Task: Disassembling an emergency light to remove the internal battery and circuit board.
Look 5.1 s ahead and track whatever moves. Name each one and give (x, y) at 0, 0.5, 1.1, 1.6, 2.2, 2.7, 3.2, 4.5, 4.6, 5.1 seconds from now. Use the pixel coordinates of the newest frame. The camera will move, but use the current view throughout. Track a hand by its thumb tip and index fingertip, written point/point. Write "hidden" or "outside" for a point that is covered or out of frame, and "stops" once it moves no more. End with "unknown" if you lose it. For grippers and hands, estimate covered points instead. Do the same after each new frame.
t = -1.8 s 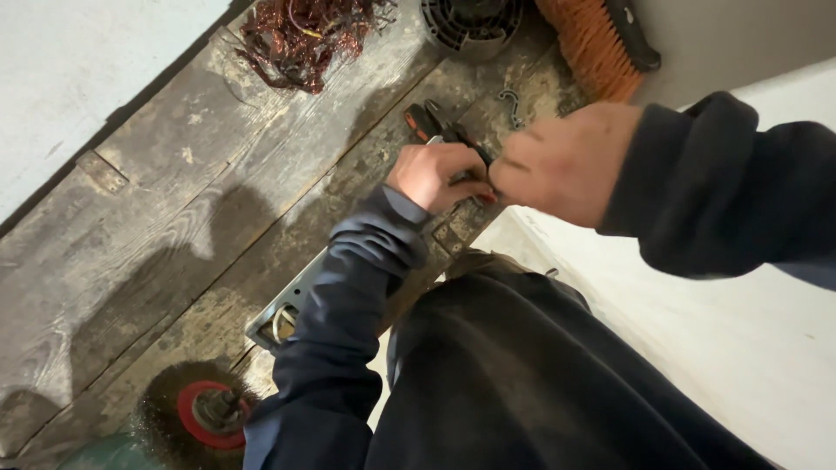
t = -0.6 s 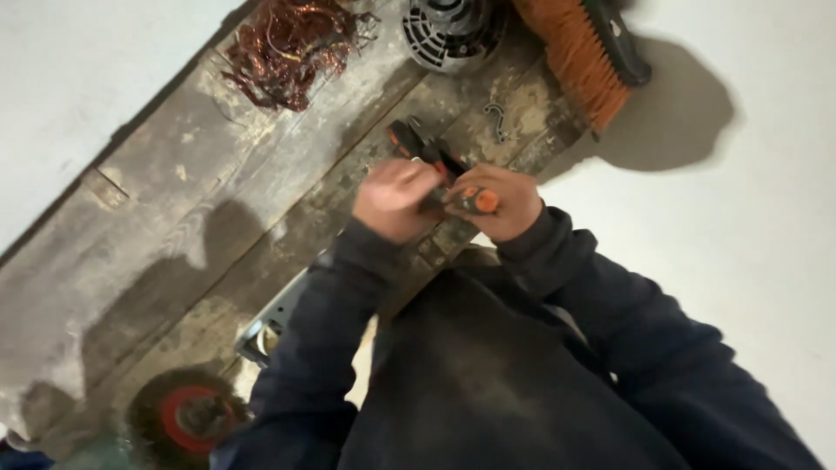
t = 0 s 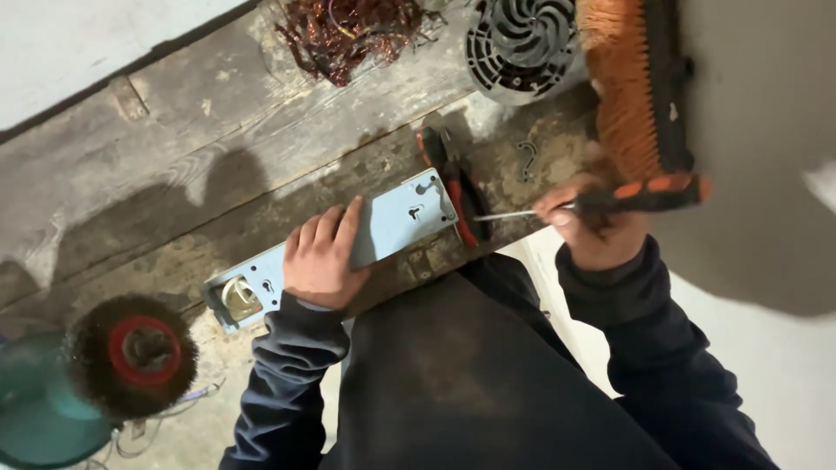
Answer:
orange and black screwdriver: (617, 197) (517, 159) (495, 157) (489, 136) stops
light blue metal back plate: (350, 243) (351, 248) (342, 261) (300, 285) (296, 278) (299, 275) (259, 209) (266, 161) (268, 162) (286, 166)
cream emergency light housing with battery and circuit board: (342, 245) (344, 251) (335, 262) (274, 304) (290, 270) (293, 271) (310, 264) (353, 258) stops
left hand: (375, 263)/(356, 197) (363, 278)/(359, 209) (371, 284)/(354, 214) (369, 281)/(335, 224) (284, 332)/(226, 320) (263, 331)/(236, 319) (266, 327)/(231, 310) (279, 321)/(254, 306) (277, 321)/(251, 306) (281, 318)/(248, 303)
right hand: (556, 214)/(572, 178) (525, 190)/(529, 151) (498, 173)/(499, 138) (385, 272)/(342, 208) (370, 269)/(345, 215) (371, 264)/(346, 213) (360, 204)/(318, 135) (339, 169)/(297, 103) (343, 170)/(296, 103) (368, 184)/(344, 133)

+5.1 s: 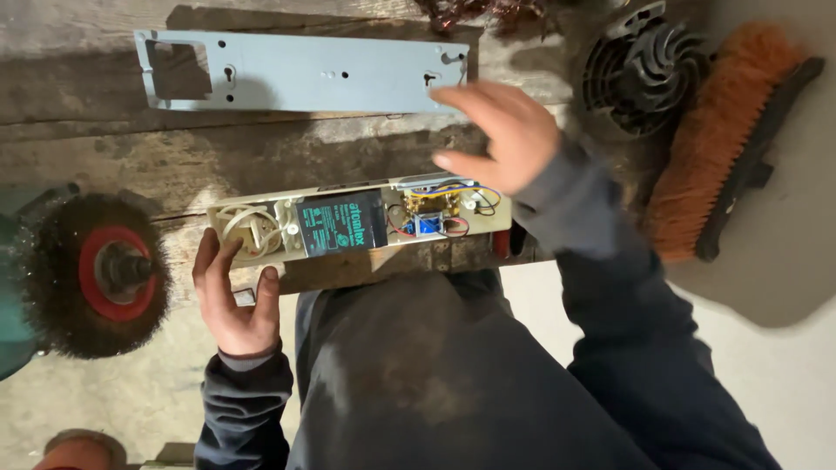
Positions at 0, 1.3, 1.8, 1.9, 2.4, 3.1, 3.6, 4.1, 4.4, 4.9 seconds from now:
cream emergency light housing with battery and circuit board: (358, 219) (368, 226) (369, 225) (368, 226) (364, 227) (365, 221) (363, 221) (368, 230) (376, 231) (377, 238)
left hand: (270, 267)/(233, 239) (277, 275)/(242, 242) (293, 274)/(261, 245) (305, 275)/(275, 241) (272, 266)/(198, 211) (337, 270)/(315, 197) (349, 269)/(347, 195) (264, 289)/(228, 259) (262, 310)/(235, 279) (263, 286)/(193, 248)
right hand: (440, 160)/(438, 92) (490, 244)/(519, 177) (489, 242)/(518, 178) (489, 241)/(516, 178) (487, 244)/(515, 178) (482, 238)/(511, 174) (482, 240)/(511, 175) (472, 244)/(493, 186) (479, 252)/(505, 188) (500, 256)/(523, 196)

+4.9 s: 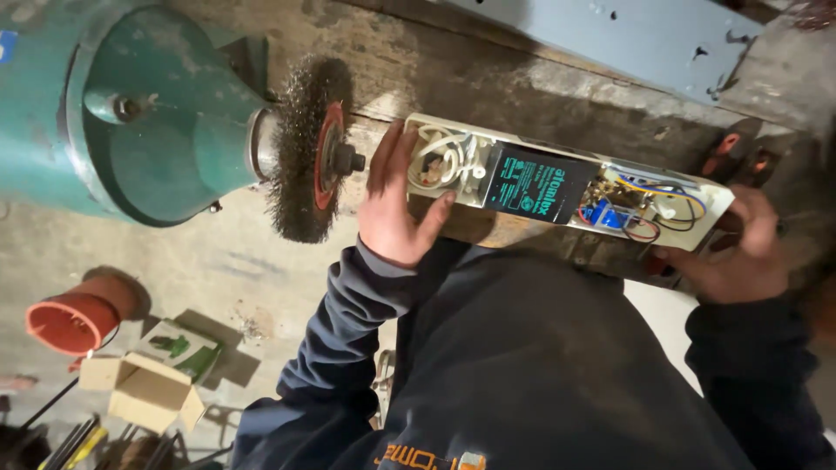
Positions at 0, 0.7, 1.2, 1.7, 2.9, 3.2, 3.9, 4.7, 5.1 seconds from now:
left hand: (446, 193)/(406, 128) (435, 189)/(421, 141) (466, 218)/(456, 170) (525, 237)/(534, 165) (532, 261)/(565, 196) (523, 270)/(561, 208) stops
right hand: (660, 251)/(727, 199) (661, 247)/(736, 196) (664, 242)/(742, 187) stops

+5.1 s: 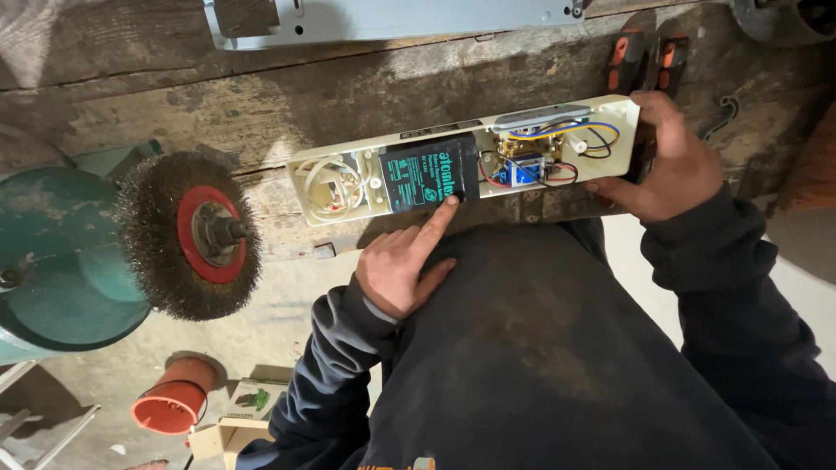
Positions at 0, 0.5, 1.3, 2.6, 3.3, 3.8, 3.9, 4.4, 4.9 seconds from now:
cream emergency light housing with battery and circuit board: (462, 161) (462, 160) (461, 160) (479, 170) (473, 178) (484, 183) stops
left hand: (450, 265)/(451, 197) (450, 265)/(450, 196) (449, 264)/(449, 196) (378, 230)/(353, 167) (392, 249)/(361, 205) (417, 240)/(382, 179) (417, 241)/(382, 178) (416, 244)/(387, 176) (416, 256)/(385, 182)
right hand: (589, 183)/(640, 97) (587, 184)/(638, 97) (587, 183)/(634, 96) (595, 174)/(631, 90) (586, 161)/(607, 72) (592, 155)/(621, 81) (594, 155)/(623, 83) (598, 164)/(617, 87) (592, 185)/(611, 83)

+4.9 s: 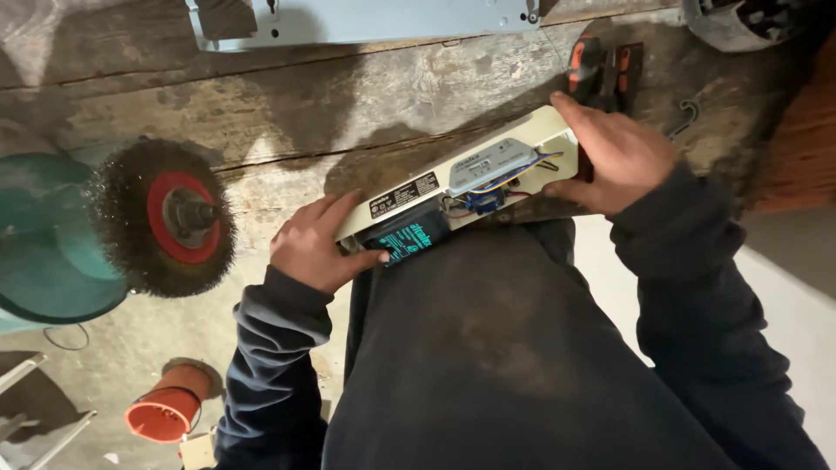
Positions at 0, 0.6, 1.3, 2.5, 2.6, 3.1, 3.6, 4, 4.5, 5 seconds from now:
cream emergency light housing with battery and circuit board: (447, 193) (445, 188) (449, 189) (440, 189) (439, 188) (439, 191) (429, 184) (427, 184) (446, 191) (446, 192)
left hand: (386, 258)/(357, 188) (379, 257)/(354, 185) (381, 259)/(358, 183) (378, 254)/(358, 183) (379, 255)/(352, 185) (378, 259)/(357, 184) (367, 248)/(352, 182) (366, 246)/(349, 179) (373, 256)/(356, 183) (380, 260)/(353, 185)
right hand: (553, 191)/(560, 95) (537, 189)/(567, 89) (538, 171)/(565, 101) (565, 210)/(599, 156) (564, 210)/(594, 158) (557, 210)/(582, 168) (558, 210)/(582, 168) (559, 207)/(585, 166) (553, 176)/(571, 134) (557, 170)/(559, 141)

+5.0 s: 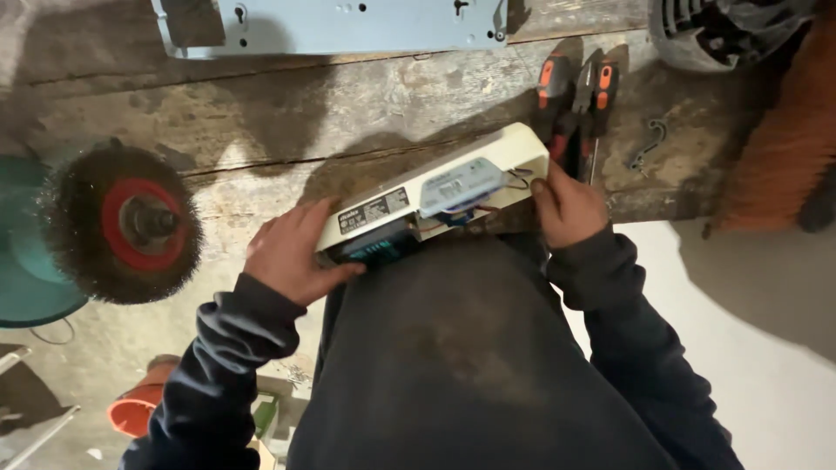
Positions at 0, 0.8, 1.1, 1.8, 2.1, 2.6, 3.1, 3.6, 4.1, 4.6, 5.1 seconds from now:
cream emergency light housing with battery and circuit board: (426, 205) (416, 267) (399, 272) (425, 243) (434, 243) (447, 235) (439, 245) (437, 238) (442, 243) (444, 252) (444, 259)
left hand: (359, 271)/(334, 197) (336, 291)/(343, 273) (333, 288)/(334, 270) (350, 289)/(354, 211) (363, 284)/(361, 209) (379, 282)/(375, 202) (369, 286)/(374, 226) (362, 280)/(371, 238) (367, 287)/(376, 229) (371, 292)/(382, 227) (371, 291)/(383, 230)
right hand: (536, 185)/(538, 156) (554, 236)/(566, 202) (561, 249)/(580, 210) (563, 231)/(555, 205) (560, 258)/(556, 200) (577, 231)/(560, 198) (587, 202)/(560, 209) (586, 194)/(567, 217) (586, 203)/(568, 201) (528, 183)/(515, 174) (529, 206)/(511, 188)

